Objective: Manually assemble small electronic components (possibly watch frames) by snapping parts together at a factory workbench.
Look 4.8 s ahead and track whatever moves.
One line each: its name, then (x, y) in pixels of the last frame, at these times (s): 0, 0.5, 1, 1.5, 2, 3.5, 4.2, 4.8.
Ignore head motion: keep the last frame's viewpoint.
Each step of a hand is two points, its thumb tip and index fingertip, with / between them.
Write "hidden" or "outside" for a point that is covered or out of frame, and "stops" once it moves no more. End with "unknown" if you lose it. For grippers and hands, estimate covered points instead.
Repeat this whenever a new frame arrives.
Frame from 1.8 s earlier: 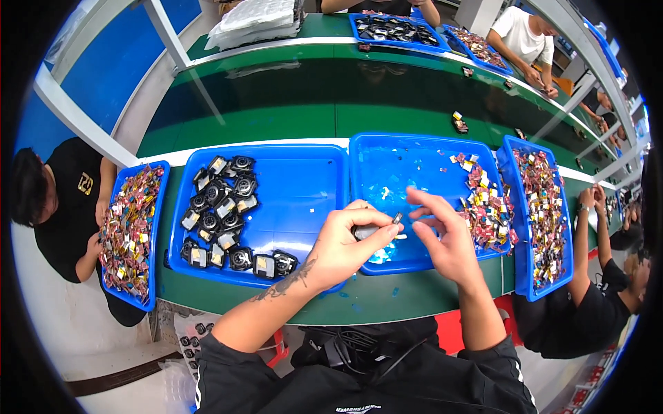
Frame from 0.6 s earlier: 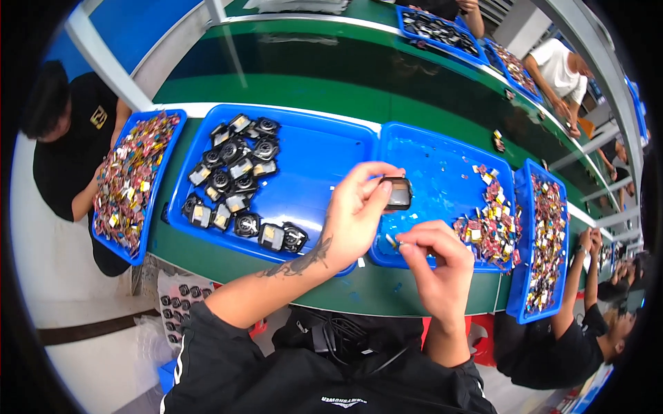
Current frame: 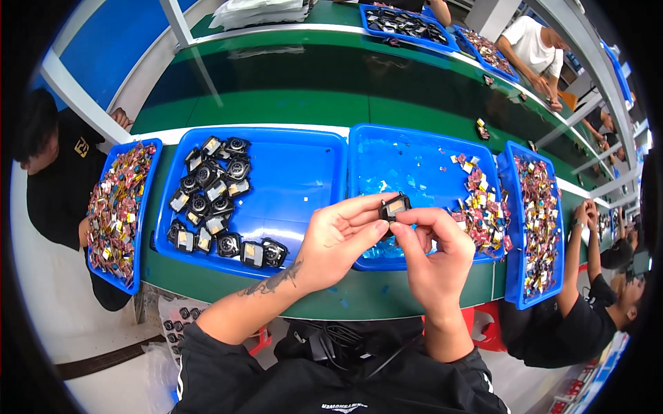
black watch case: (395, 207) (402, 212) (399, 215) (397, 212) (398, 233) (399, 222) (416, 111) (464, 123)
red circuit board with battery: (394, 224) (394, 227) (403, 241) (405, 243) (409, 252) (406, 238) (411, 105) (462, 118)
black watch case: (253, 254) (253, 254) (253, 254) (253, 254) (253, 254) (253, 254) (251, 252) (388, 214)
left hand: (384, 227)/(392, 193) (380, 232)/(392, 199) (377, 226)/(386, 193) (378, 230)/(400, 213) (389, 249)/(394, 240) (392, 243)/(393, 201) (259, 259)/(249, 241) (388, 211)/(395, 200)
right hand: (397, 225)/(403, 216) (395, 228)/(400, 222) (404, 226)/(425, 209) (408, 248)/(413, 236) (413, 239)/(411, 238) (402, 240)/(419, 214) (411, 120)/(422, 107) (399, 227)/(397, 221)

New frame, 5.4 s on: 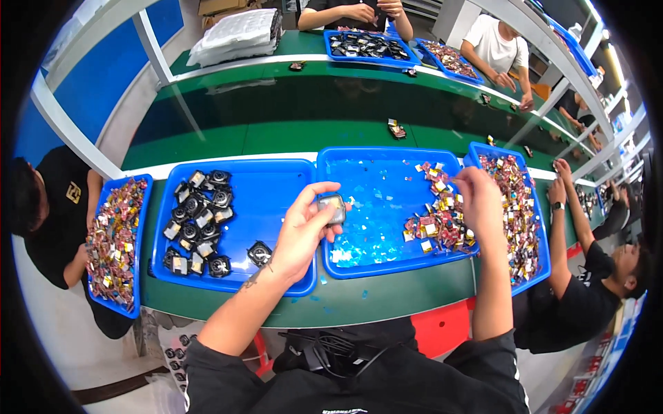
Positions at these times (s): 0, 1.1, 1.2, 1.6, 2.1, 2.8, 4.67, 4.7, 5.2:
black watch case: (330, 209) (341, 217) (338, 217) (344, 219) (339, 217) (352, 209) (366, 225) (367, 226) (367, 220)
red circuit board with battery: (455, 183) (363, 239) (361, 238) (367, 243) (362, 229) (358, 228) (379, 247) (379, 247) (372, 240)
left hand: (339, 205)/(342, 193) (370, 242)/(372, 234) (368, 240)/(369, 234) (367, 246)/(369, 236) (362, 235)/(368, 223) (360, 237)/(362, 199) (360, 249)/(372, 236) (362, 251)/(372, 239) (361, 251)/(374, 224)
right hand: (459, 186)/(460, 184) (390, 215)/(391, 215) (390, 220)/(387, 218) (377, 232)/(377, 237) (378, 226)/(378, 216) (371, 229)/(371, 223) (385, 247)/(386, 241) (386, 246)/(386, 241) (374, 242)/(387, 232)

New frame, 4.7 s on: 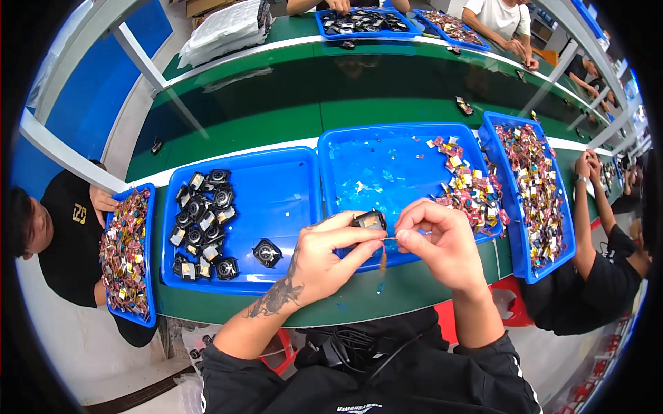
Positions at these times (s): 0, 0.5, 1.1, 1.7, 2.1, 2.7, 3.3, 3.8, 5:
black watch case: (370, 221) (370, 214) (310, 230) (375, 103) (425, 107) stops
red circuit board with battery: (386, 243) (377, 235) (312, 247) (367, 102) (421, 103) stops
black watch case: (267, 253) (267, 253) (267, 253) (270, 236) (323, 175) (336, 198) (350, 229) (356, 228) (349, 216)
red circuit board with battery: hidden hidden hidden hidden (436, 143) (437, 214) (391, 248) (385, 249) (381, 243)
left hand: (372, 243)/(382, 229) (371, 243)/(383, 212) (372, 229)/(354, 179) (277, 245)/(275, 218) (308, 170)/(328, 159) (364, 231)/(372, 205) (372, 247)/(380, 236) (374, 249)/(377, 242) (380, 238)/(378, 231)
right hand: (397, 237)/(398, 231) (385, 232)/(399, 220) (385, 215)/(384, 186) (383, 103)/(391, 89) (444, 150)/(446, 141) (439, 191)/(428, 180) (391, 230)/(386, 218) (388, 253)/(393, 245) (407, 214)/(409, 211)

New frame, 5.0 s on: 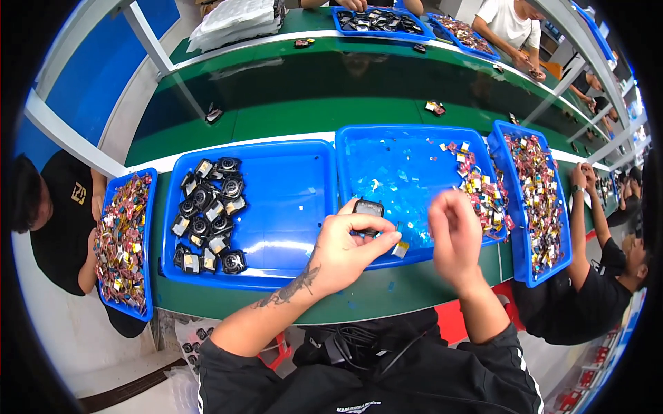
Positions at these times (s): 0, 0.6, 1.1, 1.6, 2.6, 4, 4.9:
black watch case: (368, 213) (372, 216) (368, 214) (373, 212) (374, 213) (403, 222) (393, 216)
left hand: (396, 236)/(393, 230) (398, 247)/(395, 237) (390, 242)/(389, 234) (386, 229)/(396, 221) (371, 206)/(368, 195) (382, 239)/(391, 206) (383, 236)/(400, 221)
right hand: (421, 213)/(424, 211) (404, 230)/(408, 224) (410, 230)/(412, 230) (415, 229)/(415, 216) (395, 233)/(397, 226) (403, 228)/(420, 224) (409, 234)/(411, 226)

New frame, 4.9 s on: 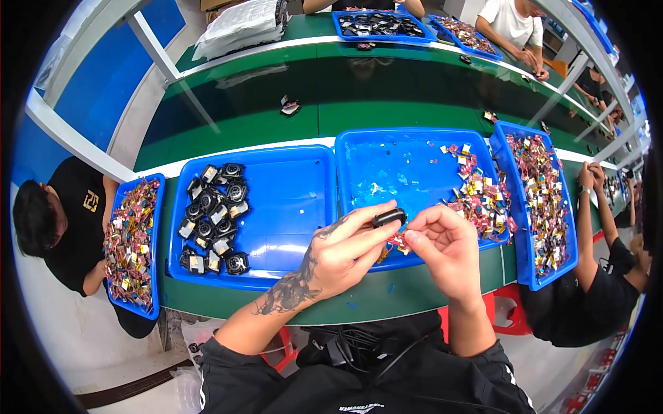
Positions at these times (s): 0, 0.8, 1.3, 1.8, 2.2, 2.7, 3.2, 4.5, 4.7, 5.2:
black watch case: (388, 218) (394, 230) (393, 218) (373, 135) (449, 108) stops
red circuit board with battery: (399, 241) (398, 234) (391, 232) (366, 138) (445, 104) stops
black watch case: hidden hidden hidden hidden (247, 180) (342, 182) (364, 212) (364, 217) (367, 219) (368, 201)
red circuit board with battery: hidden hidden hidden hidden hidden (459, 154) (407, 225) (391, 241) (390, 241) (387, 234)
left hand: (381, 239)/(397, 223) (391, 250)/(395, 240) (394, 245)/(400, 217) (315, 197)/(307, 166) (253, 192)/(241, 165) (343, 178)/(344, 156) (386, 239)/(400, 215) (388, 244)/(386, 237) (390, 243)/(388, 242) (365, 212)/(364, 176)
right hand: (406, 237)/(408, 229) (415, 243)/(415, 237) (407, 236)/(424, 220) (410, 137)/(417, 114) (432, 107)/(442, 101) (458, 155)/(466, 153) (416, 207)/(409, 222) (409, 232)/(412, 213) (407, 225)/(399, 212) (389, 231)/(388, 217)

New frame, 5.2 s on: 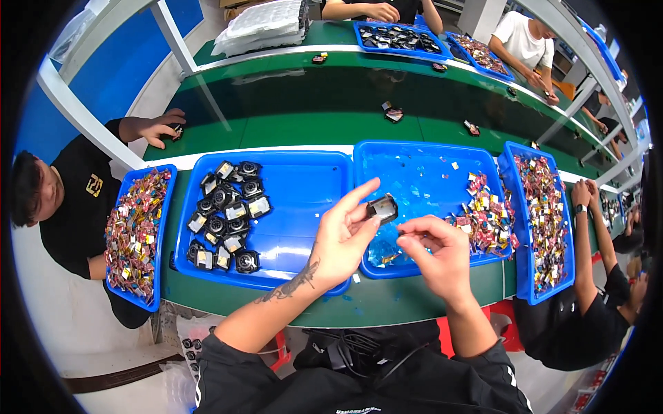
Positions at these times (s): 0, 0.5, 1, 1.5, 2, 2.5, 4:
black watch case: (382, 209) (398, 215) (397, 217) (398, 216) (386, 205) (388, 228) (396, 235)
red circuit board with battery: (399, 242) (400, 233) (395, 234) (409, 236) (405, 228) (408, 245) (392, 242)
left hand: (379, 220)/(380, 185) (390, 236)/(397, 202) (390, 236)/(400, 205) (387, 226)/(393, 193) (378, 223)/(392, 205) (388, 243)/(403, 228) (390, 250)/(403, 219)
right hand: (401, 239)/(401, 226) (408, 230)/(408, 223) (403, 228)/(404, 224) (407, 236)/(426, 218) (396, 255)/(409, 228) (416, 238)/(417, 236) (406, 243)/(422, 216)

